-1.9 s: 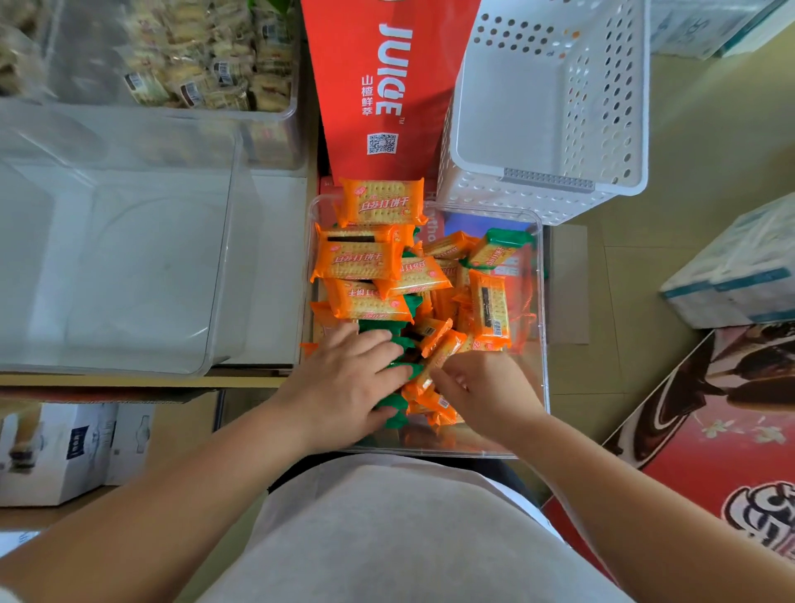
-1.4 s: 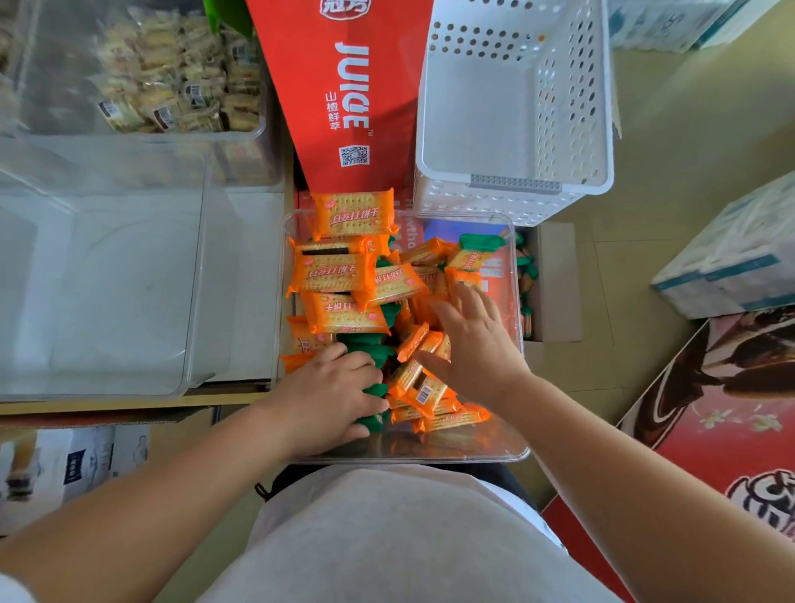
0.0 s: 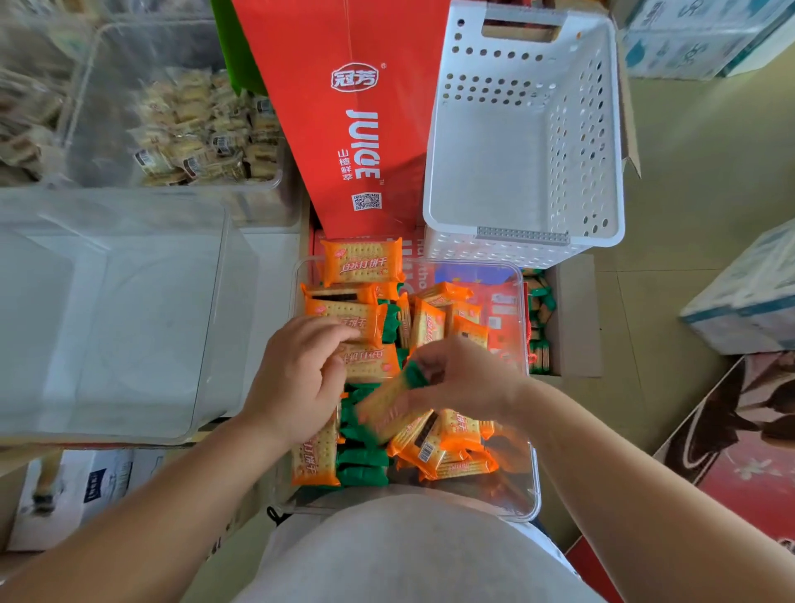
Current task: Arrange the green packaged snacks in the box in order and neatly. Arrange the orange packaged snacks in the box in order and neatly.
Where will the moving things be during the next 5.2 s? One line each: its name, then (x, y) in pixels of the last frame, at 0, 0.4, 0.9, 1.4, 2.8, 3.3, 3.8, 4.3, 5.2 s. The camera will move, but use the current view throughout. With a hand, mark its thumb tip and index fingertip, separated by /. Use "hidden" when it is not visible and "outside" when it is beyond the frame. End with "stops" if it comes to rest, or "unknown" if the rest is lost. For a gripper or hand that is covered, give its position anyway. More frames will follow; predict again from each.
green cracker packet: (391, 402) (360, 446) (366, 450) stops
orange cracker packet: (443, 295) (443, 295) (439, 296) (437, 298) (458, 300) (458, 300) (458, 300) (454, 303) (472, 299)
orange cracker packet: (427, 327) (427, 327) (432, 314) (431, 323) (419, 322) (386, 308) (380, 307) (386, 312) (389, 318)
left hand: (340, 351)/(353, 333) (348, 387)/(347, 355) (431, 358)/(437, 316) (424, 362)/(428, 327) (418, 332)/(414, 302) (390, 313)/(372, 275) (384, 309)/(363, 277) (387, 318)/(372, 285) (392, 326)/(377, 290)
right hand: (399, 398)/(407, 388) (359, 415)/(388, 393) (432, 315)/(468, 299) (424, 330)/(442, 314) (419, 398)/(442, 374) (429, 367)/(436, 331) (415, 333)/(418, 320) (437, 319)/(452, 293) (476, 311)/(472, 314)

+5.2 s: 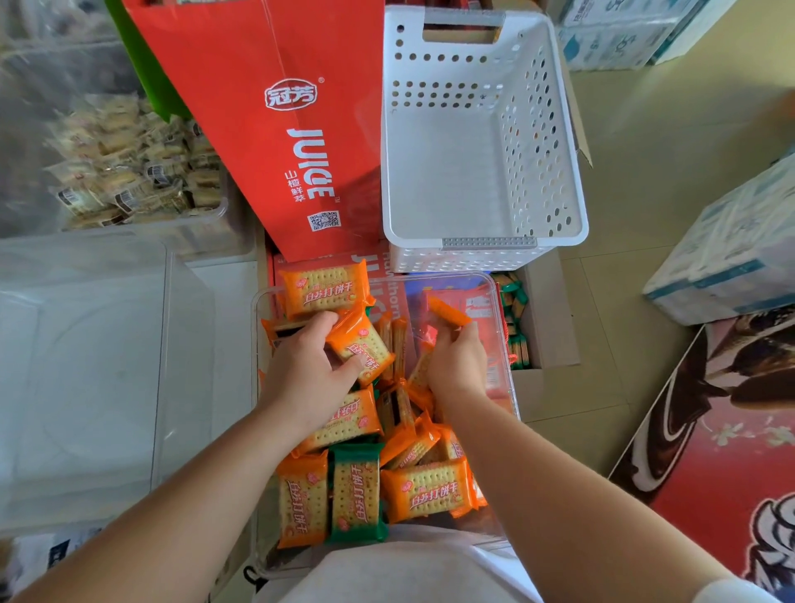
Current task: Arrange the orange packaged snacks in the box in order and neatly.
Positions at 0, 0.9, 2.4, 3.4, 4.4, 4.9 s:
orange cracker packet: (361, 344) (442, 307) (421, 309) (494, 339) (384, 325) (431, 307)
left hand: (365, 352)/(345, 315) (408, 311)/(396, 287) (406, 366)/(432, 335) (403, 362)/(401, 363) (378, 320)/(383, 306) (410, 310)/(412, 313)
right hand: (451, 323)/(447, 325) (421, 349)/(424, 304) (440, 331)/(415, 279) (461, 345)/(475, 330) (445, 315)/(430, 303) (468, 348)/(467, 324)

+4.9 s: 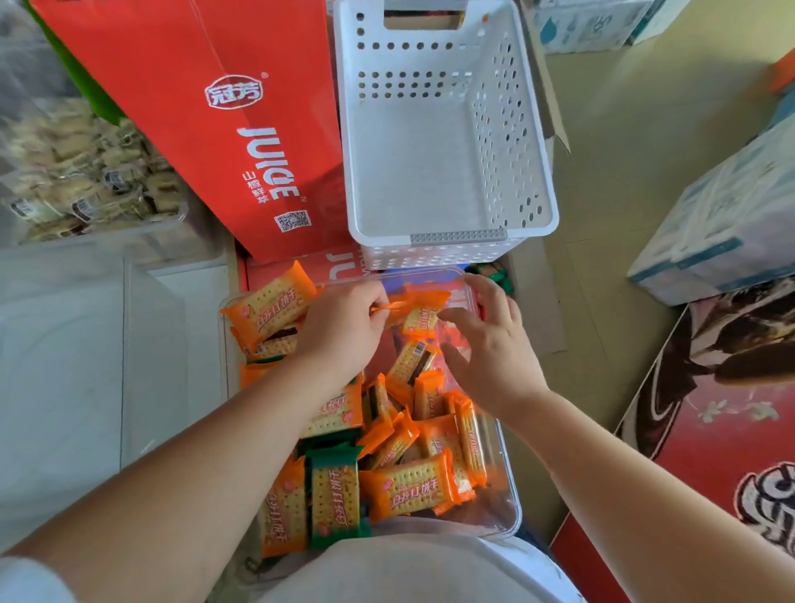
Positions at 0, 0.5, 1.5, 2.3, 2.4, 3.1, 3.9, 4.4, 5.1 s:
orange cracker packet: (393, 308) (422, 313) (405, 313) stops
orange cracker packet: (409, 362) (409, 362) (422, 355) (451, 318) (450, 320) stops
orange cracker packet: (429, 394) (429, 394) (429, 394) (429, 394) (429, 394) (445, 395) (477, 360) (513, 378) (513, 378)
left hand: (383, 309)/(385, 313) (397, 309)/(397, 309) (418, 376)/(403, 340) (418, 330)/(437, 317) (426, 330)/(435, 314) (434, 386)/(417, 382) (422, 348)/(403, 359) (412, 371)/(413, 358) (399, 390)/(394, 384)
right hand: (445, 345)/(442, 319) (460, 332)/(450, 317) (463, 341)/(463, 315) (464, 340)/(461, 319) stops

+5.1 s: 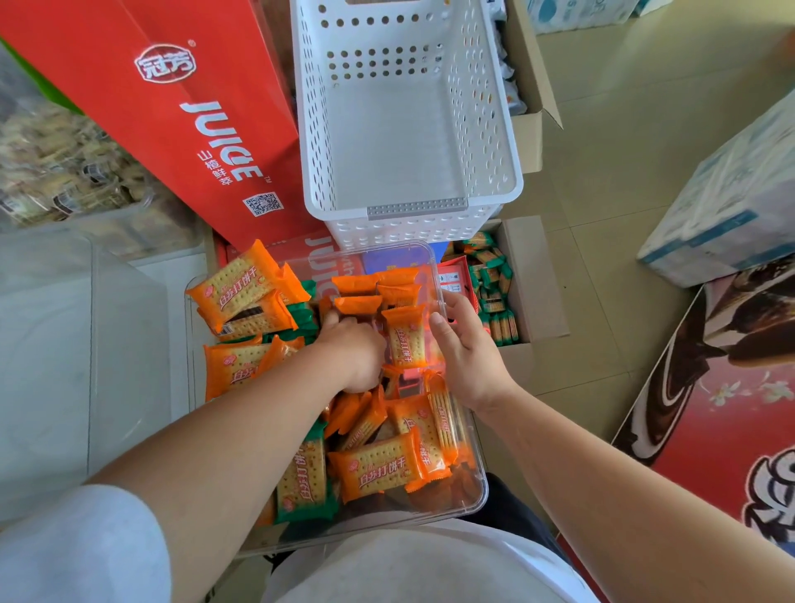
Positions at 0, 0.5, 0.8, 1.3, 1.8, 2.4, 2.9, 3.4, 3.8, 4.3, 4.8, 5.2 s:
orange cracker packet: (395, 377) (390, 374) (398, 348) (402, 338) (402, 317) stops
orange cracker packet: (421, 430) (421, 430) (421, 430) (421, 430) (425, 439) (420, 396) (400, 341) (414, 354) (407, 345) (411, 343) (407, 330) (407, 330)
left hand: (374, 370)/(371, 365) (382, 377)/(384, 362) (395, 338)/(395, 323) (399, 338)/(388, 328) (431, 396)/(443, 361) (425, 389)/(428, 367) (412, 352)/(402, 338) (410, 362)/(403, 345) (404, 345)/(395, 341) (398, 349)/(383, 346) (432, 368)/(414, 366) (430, 382)/(423, 385)
right hand: (433, 310)/(435, 291) (432, 310)/(433, 292) (433, 309)/(431, 293) (433, 312)/(433, 294) (435, 323)/(431, 316) stops

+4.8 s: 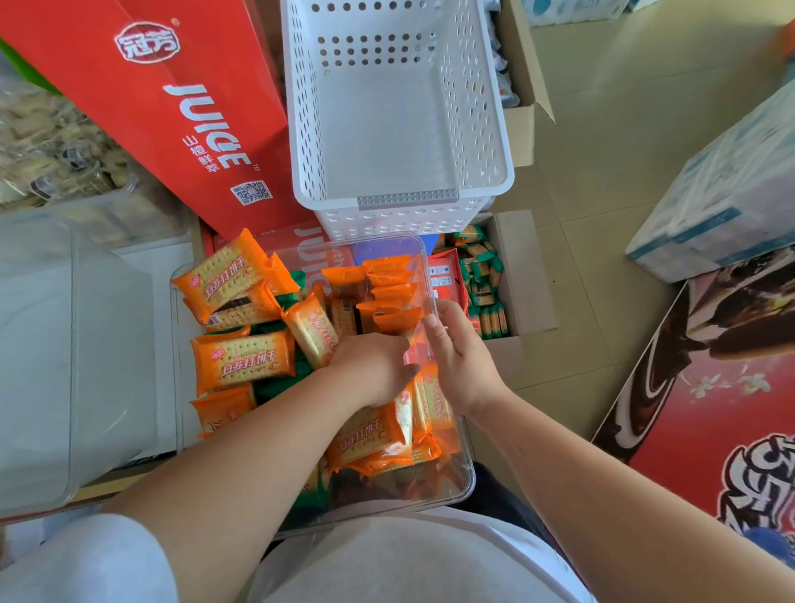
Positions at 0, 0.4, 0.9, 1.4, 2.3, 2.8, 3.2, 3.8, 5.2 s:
orange cracker packet: hidden (414, 360) (414, 373) (403, 354) (388, 340) (398, 342) stops
orange cracker packet: (312, 329) (312, 329) (312, 329) (312, 329) (349, 330) (363, 330) (365, 324) (362, 320) (418, 365)
left hand: (421, 360)/(403, 358) (419, 374)/(412, 377) (413, 384)/(411, 362) (394, 341)/(408, 327) (394, 344)/(361, 299) (332, 312)/(333, 288) (384, 335)/(343, 294) (362, 327)/(349, 299) (407, 361)/(389, 360)
right hand: (429, 311)/(421, 306) (430, 312)/(421, 306) (428, 311)/(421, 304) (427, 312)/(419, 303) (428, 312)/(422, 304) (430, 310)/(420, 303) (429, 312)/(420, 304) (429, 311)/(421, 305) (435, 345)/(426, 325)

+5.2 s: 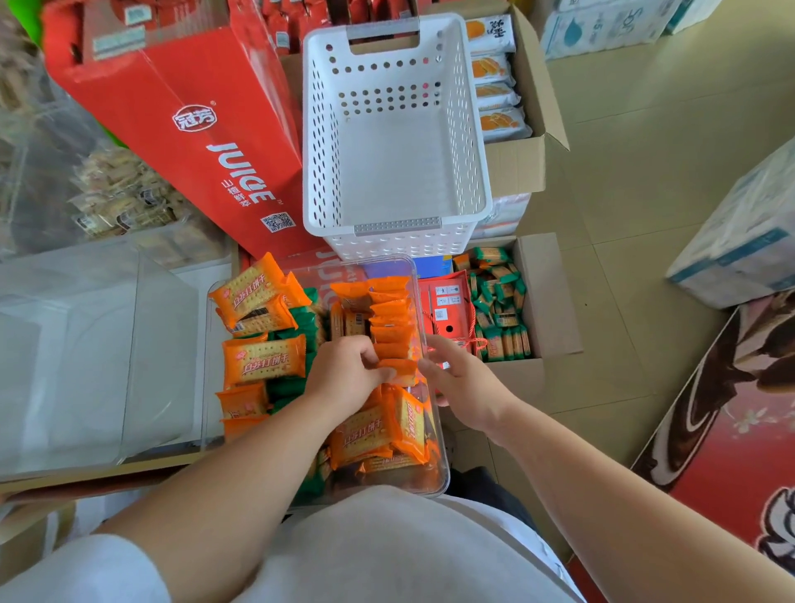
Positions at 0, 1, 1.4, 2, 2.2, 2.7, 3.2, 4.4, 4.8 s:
orange cracker packet: (355, 323) (360, 325) (359, 326) (362, 318) (359, 320) (355, 314) (359, 317) (359, 314) (362, 307)
left hand: (398, 369)/(382, 367) (346, 334)/(331, 303) (341, 334)/(343, 314) (367, 325)/(361, 312) (356, 326)/(355, 304) (344, 317)/(349, 295) (334, 318)/(361, 291) (349, 332)/(350, 298) (353, 333)/(349, 305)

